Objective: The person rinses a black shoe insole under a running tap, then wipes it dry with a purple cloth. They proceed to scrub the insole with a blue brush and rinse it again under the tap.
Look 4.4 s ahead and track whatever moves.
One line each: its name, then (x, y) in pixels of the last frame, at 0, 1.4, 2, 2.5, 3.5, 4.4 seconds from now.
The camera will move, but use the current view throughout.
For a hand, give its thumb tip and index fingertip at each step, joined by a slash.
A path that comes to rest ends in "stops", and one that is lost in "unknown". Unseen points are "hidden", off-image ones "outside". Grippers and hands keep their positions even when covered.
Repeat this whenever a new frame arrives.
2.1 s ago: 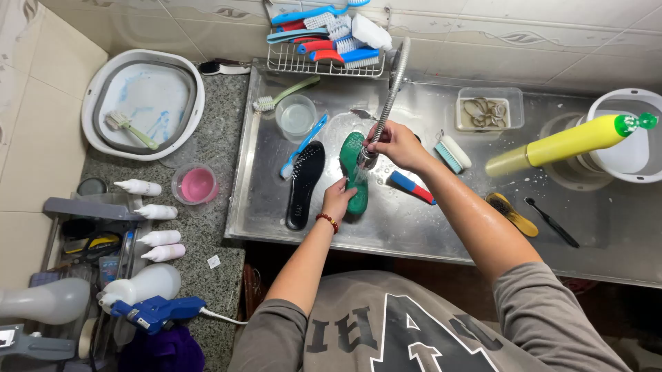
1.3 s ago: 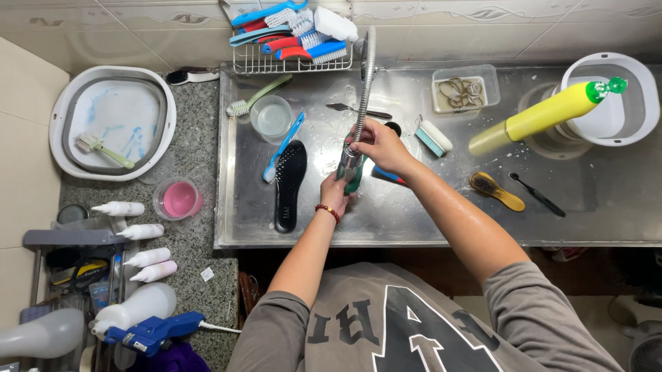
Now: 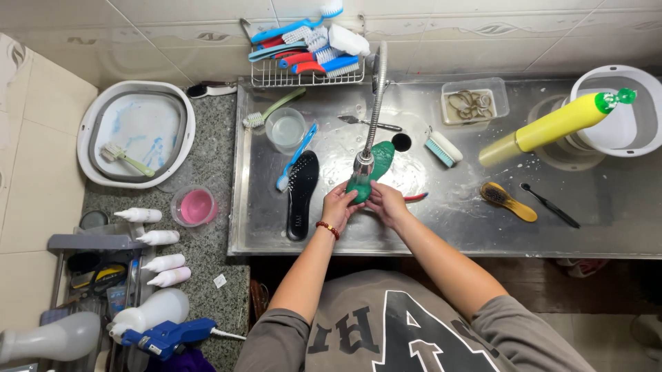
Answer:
black and green shoe insole: (371, 170) (336, 193) (401, 180) (399, 178) (355, 179) (408, 171)
left hand: (355, 192)/(355, 181) (301, 202)/(302, 197) (362, 172)/(352, 155) (349, 160)/(355, 154) (309, 169)/(311, 161) (367, 170)/(366, 168)
right hand: (372, 182)/(371, 182) (371, 174)/(367, 171) (445, 175)/(441, 168) (441, 180)/(443, 164) (393, 168)/(390, 165) (450, 167)/(448, 162)

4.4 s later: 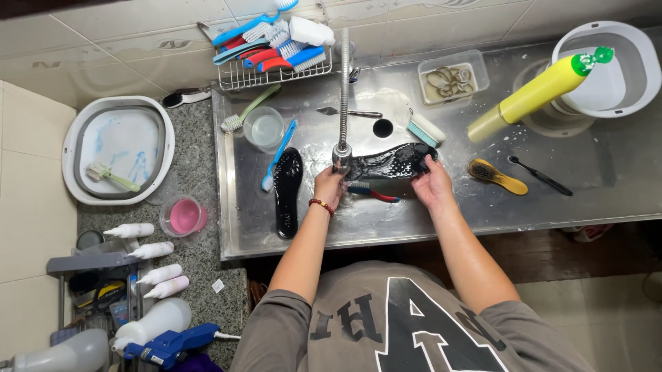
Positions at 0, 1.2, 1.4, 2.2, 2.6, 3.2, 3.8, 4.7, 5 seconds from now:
black and green shoe insole: (387, 163) (353, 168) (344, 171) (340, 181) (331, 192) (336, 191) (366, 180) (386, 181) (386, 176)
left hand: (346, 168)/(346, 166) (315, 170)/(323, 157) (322, 180)/(319, 168) (318, 191)/(315, 201) (304, 202)/(302, 213) (324, 228)/(321, 209) (355, 168)/(357, 171) (343, 154)/(347, 159) (338, 156)/(346, 159)
right hand: (428, 154)/(426, 150) (374, 162)/(372, 157) (349, 174)/(348, 167) (355, 159)/(352, 161) (355, 157)/(350, 161) (349, 151)/(344, 156) (361, 175)/(361, 162) (412, 194)/(409, 194) (423, 188)/(420, 180)

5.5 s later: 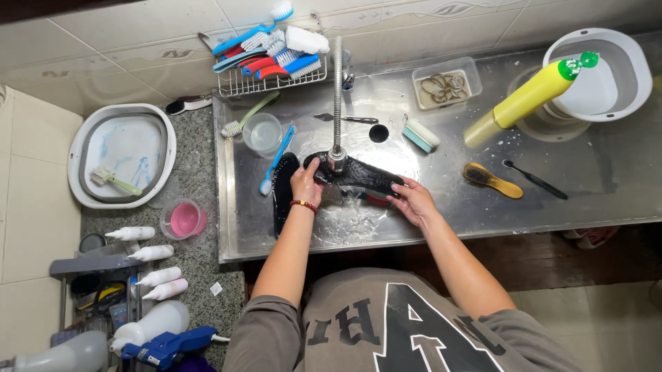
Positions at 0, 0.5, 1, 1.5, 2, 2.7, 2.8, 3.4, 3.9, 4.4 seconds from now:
black and green shoe insole: (357, 174) (359, 178) (384, 175) (379, 180) (355, 177) (333, 180) (328, 179) (310, 180) (324, 178) (320, 180)
left hand: (316, 160)/(316, 158) (316, 176)/(317, 172) (334, 167)/(341, 171) (333, 169)/(341, 165) (308, 174)/(320, 165) (287, 172)/(297, 165) (279, 171)/(287, 166) (260, 176)/(270, 172) (272, 175)/(280, 170) (268, 177)/(278, 172)
right hand: (396, 186)/(393, 177) (401, 174)/(399, 167) (422, 167)/(422, 160) (423, 174)/(421, 168) (399, 174)/(393, 166) (374, 175)/(367, 168) (365, 175)/(360, 170) (353, 169)/(347, 161) (366, 168)/(361, 161) (366, 168)/(359, 161)

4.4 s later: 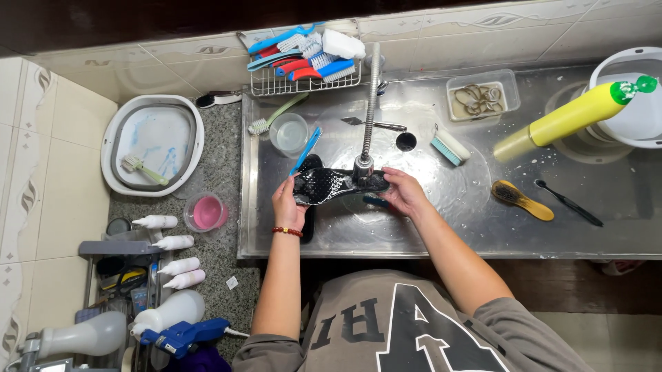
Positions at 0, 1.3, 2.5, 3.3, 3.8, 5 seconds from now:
black and green shoe insole: (339, 184) (397, 177) (395, 178) (362, 181) (357, 182) (402, 184)
left hand: (289, 177)/(299, 173) (355, 185)/(357, 174) (343, 181)/(351, 175) (318, 185)/(318, 173) (311, 188)/(313, 183) (353, 188)/(350, 170)
right hand: (386, 176)/(380, 168) (452, 167)/(448, 160) (446, 170)/(445, 164) (411, 183)/(409, 169) (401, 182)/(399, 177) (458, 180)/(459, 171)

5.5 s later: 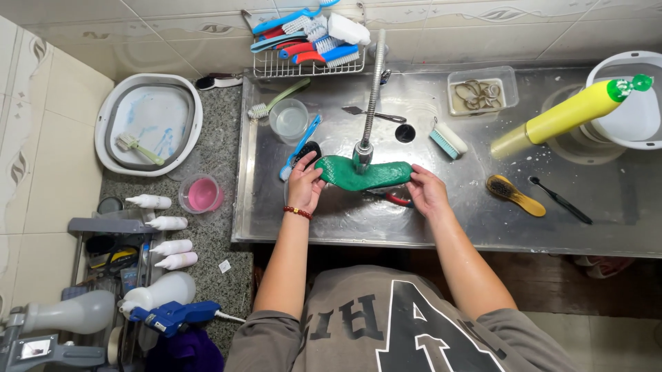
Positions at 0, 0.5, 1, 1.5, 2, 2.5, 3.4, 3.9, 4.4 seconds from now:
black and green shoe insole: (362, 175) (329, 174) (362, 172) (392, 180) (337, 176) (301, 173) (325, 178) (376, 151) (395, 163)
left hand: (320, 169)/(315, 152) (285, 164)/(279, 156) (318, 168)/(323, 163) (343, 159)/(352, 162) (328, 180)/(333, 172) (313, 179)/(311, 170) (330, 193)/(327, 188) (341, 198)/(334, 172) (349, 193)/(343, 206)
right hand: (415, 173)/(412, 164) (366, 157)/(361, 164) (398, 153)/(398, 152) (435, 168)/(437, 159) (367, 170)/(365, 160) (368, 134)/(365, 119) (360, 193)/(358, 153) (355, 173)/(365, 157) (367, 163)/(385, 140)

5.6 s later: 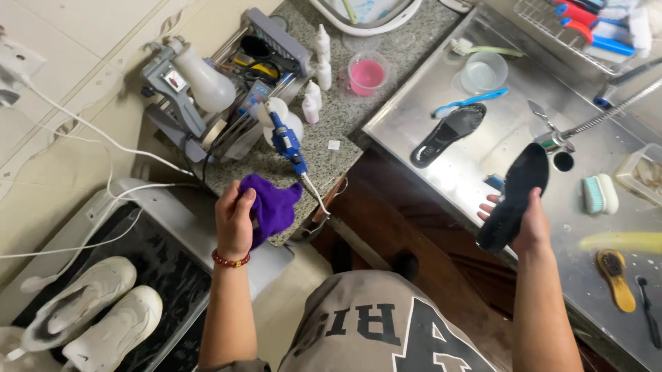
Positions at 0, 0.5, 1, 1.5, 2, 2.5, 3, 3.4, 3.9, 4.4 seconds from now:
black and green shoe insole: (514, 196) (508, 193) (576, 207) (593, 225) (583, 187) (539, 115) (563, 196) (505, 151) (501, 178) (555, 190)
purple cloth: (267, 207) (487, 227) (525, 259) (517, 251) (546, 239) (507, 169) (522, 226) (492, 236) (611, 268) (498, 205)
left hand: (249, 190)/(249, 204) (537, 289)/(554, 264) (616, 315)/(609, 255) (510, 249)/(483, 244) (546, 208)/(568, 208) (517, 130)/(541, 133) (559, 208)/(572, 223) (463, 144)/(468, 157) (469, 171)/(472, 194) (543, 172)/(586, 157)
right hand: (541, 188)/(500, 188) (574, 222)/(495, 196) (616, 288)/(562, 261) (602, 279)/(600, 246) (601, 228)/(634, 211) (519, 237)/(546, 220) (564, 231)/(582, 213) (555, 250)/(555, 239) outside (499, 254)/(510, 228)

